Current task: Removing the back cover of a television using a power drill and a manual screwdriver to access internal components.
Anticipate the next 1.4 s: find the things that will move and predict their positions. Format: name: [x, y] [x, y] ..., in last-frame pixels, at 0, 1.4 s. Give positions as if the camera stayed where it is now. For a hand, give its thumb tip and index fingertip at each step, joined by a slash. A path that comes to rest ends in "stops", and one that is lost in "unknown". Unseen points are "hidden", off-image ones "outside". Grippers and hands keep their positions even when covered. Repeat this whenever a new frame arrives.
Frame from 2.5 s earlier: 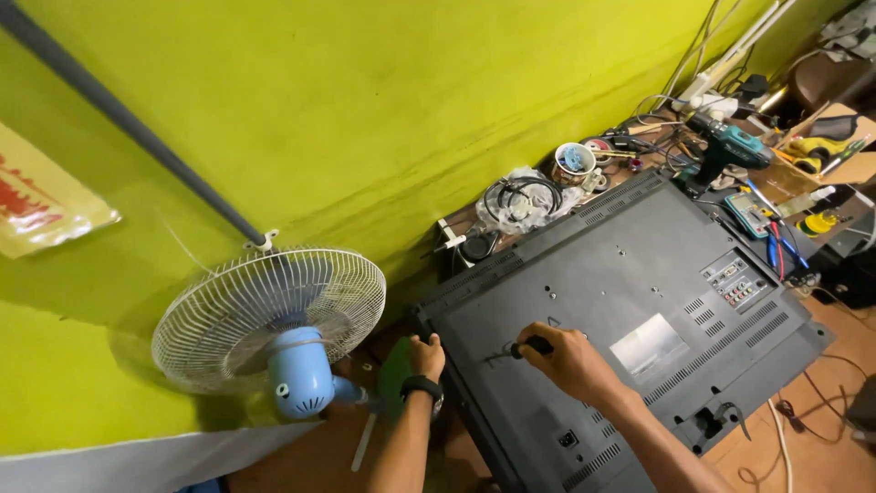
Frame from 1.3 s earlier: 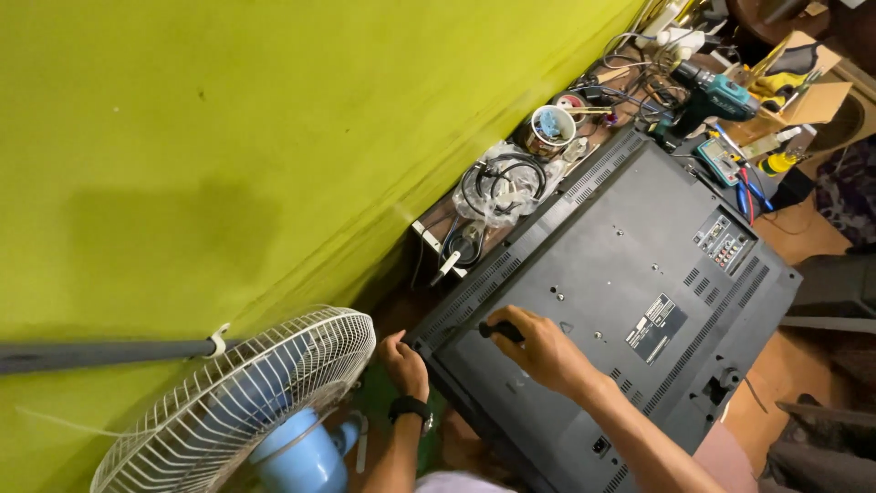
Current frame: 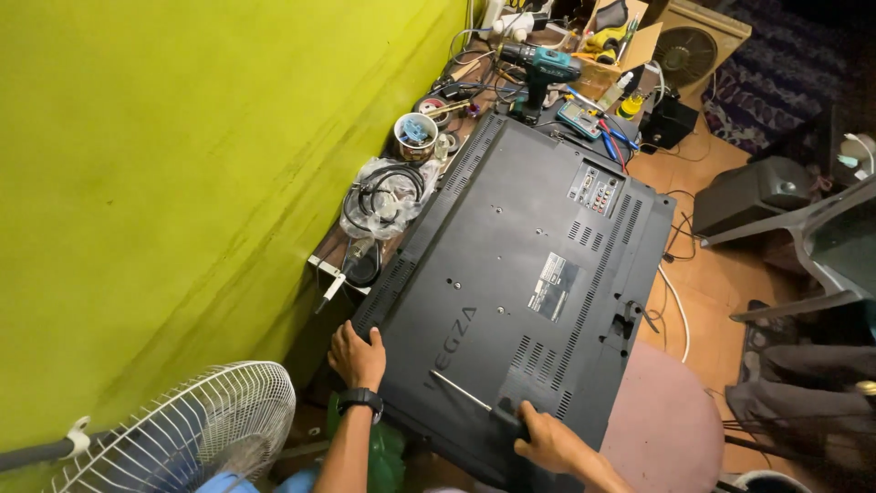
black television back cover: [517, 285] [510, 315]
dark green-handled screwdriver: [493, 409] [616, 435]
left hand: [375, 331]/[350, 324] [538, 479]/[475, 458]
right hand: [523, 443]/[524, 427] [600, 451]/[607, 464]

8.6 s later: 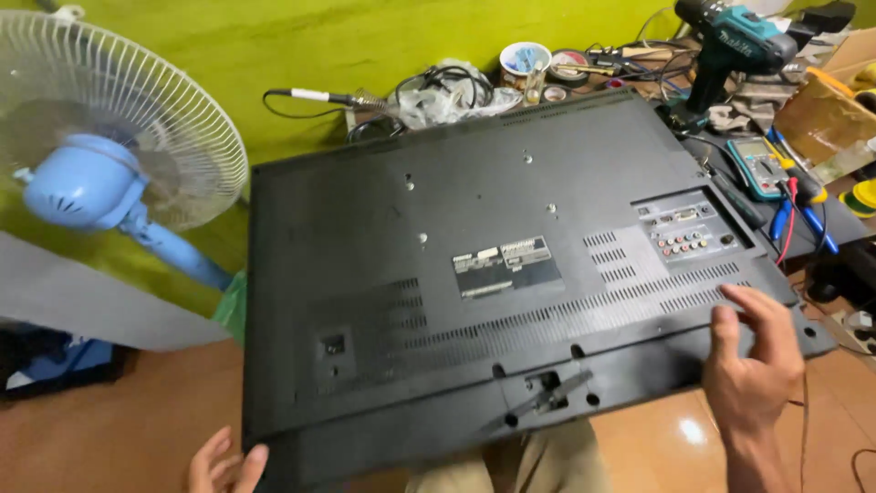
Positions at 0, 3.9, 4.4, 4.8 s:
black television back cover: [500, 274] [484, 241] stops
yellow and black screwdriver: [791, 168] [797, 135] [788, 143] [821, 138]
right hand: [723, 311]/[727, 293] [791, 151]/[797, 142] [790, 152]/[800, 152] [844, 146]/[839, 137]

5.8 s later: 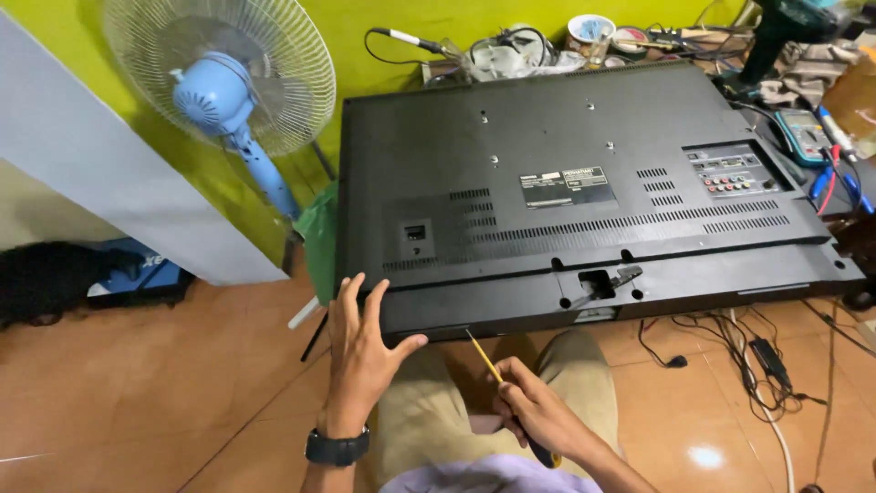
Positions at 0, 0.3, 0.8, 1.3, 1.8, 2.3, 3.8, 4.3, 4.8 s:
black television back cover: [554, 199] [559, 194] [556, 194] [546, 191] [532, 190] [516, 192] [505, 208] [505, 208] [520, 199]
yellow and black screwdriver: [512, 397] [500, 403] [498, 398] [572, 383] [639, 372] [696, 360] [865, 111] [834, 111] [802, 111]
left hand: [423, 339]/[384, 285] [394, 345]/[332, 300] [388, 345]/[335, 314] [384, 336]/[335, 308] [380, 330]/[336, 305] [389, 334]/[346, 304] unknown
right hand: [506, 387]/[488, 383] [482, 373]/[470, 387] [481, 359]/[474, 377] [555, 338]/[538, 336] [643, 334]/[625, 333] [691, 305]/[670, 318] [864, 87]/[862, 71] [800, 132]/[805, 95] [790, 140]/[781, 134]

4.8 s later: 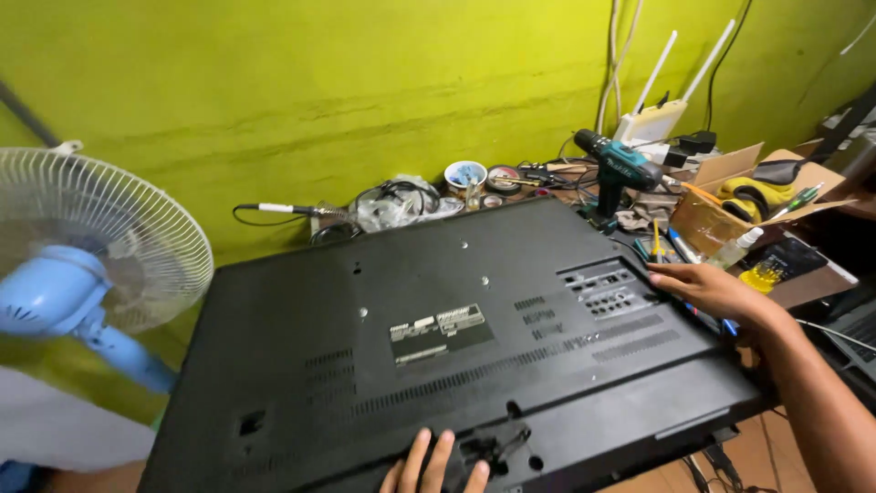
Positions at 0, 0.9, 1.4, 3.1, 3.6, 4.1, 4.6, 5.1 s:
black television back cover: [435, 342] [431, 278] [451, 333] [385, 320] [351, 382] [322, 415] outside outside
left hand: [478, 465]/[482, 456] [440, 436]/[451, 378] outside/[472, 470] outside outside outside outside outside
right hand: [655, 281]/[648, 271] [844, 199]/[790, 219] [752, 277]/[752, 296] unknown

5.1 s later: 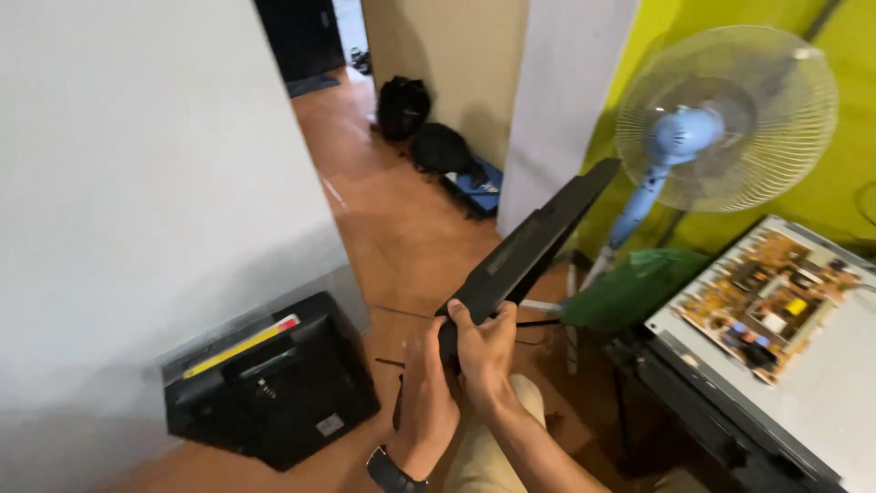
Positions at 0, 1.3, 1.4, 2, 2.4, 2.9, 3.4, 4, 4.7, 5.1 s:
black television back cover: [504, 274] [302, 444] [304, 447] [263, 470] [250, 476] outside outside [267, 491] outside outside
left hand: [451, 369]/[443, 320] outside outside outside outside outside outside outside outside [152, 490]/[178, 475]
right hand: [459, 304]/[481, 307] [432, 308]/[410, 297] [439, 306]/[412, 302] [394, 338]/[374, 334] [376, 349]/[361, 333] [389, 402]/[366, 376] [413, 420]/[370, 396] [418, 373]/[369, 371] [347, 441]/[312, 406] [339, 358]/[308, 355]

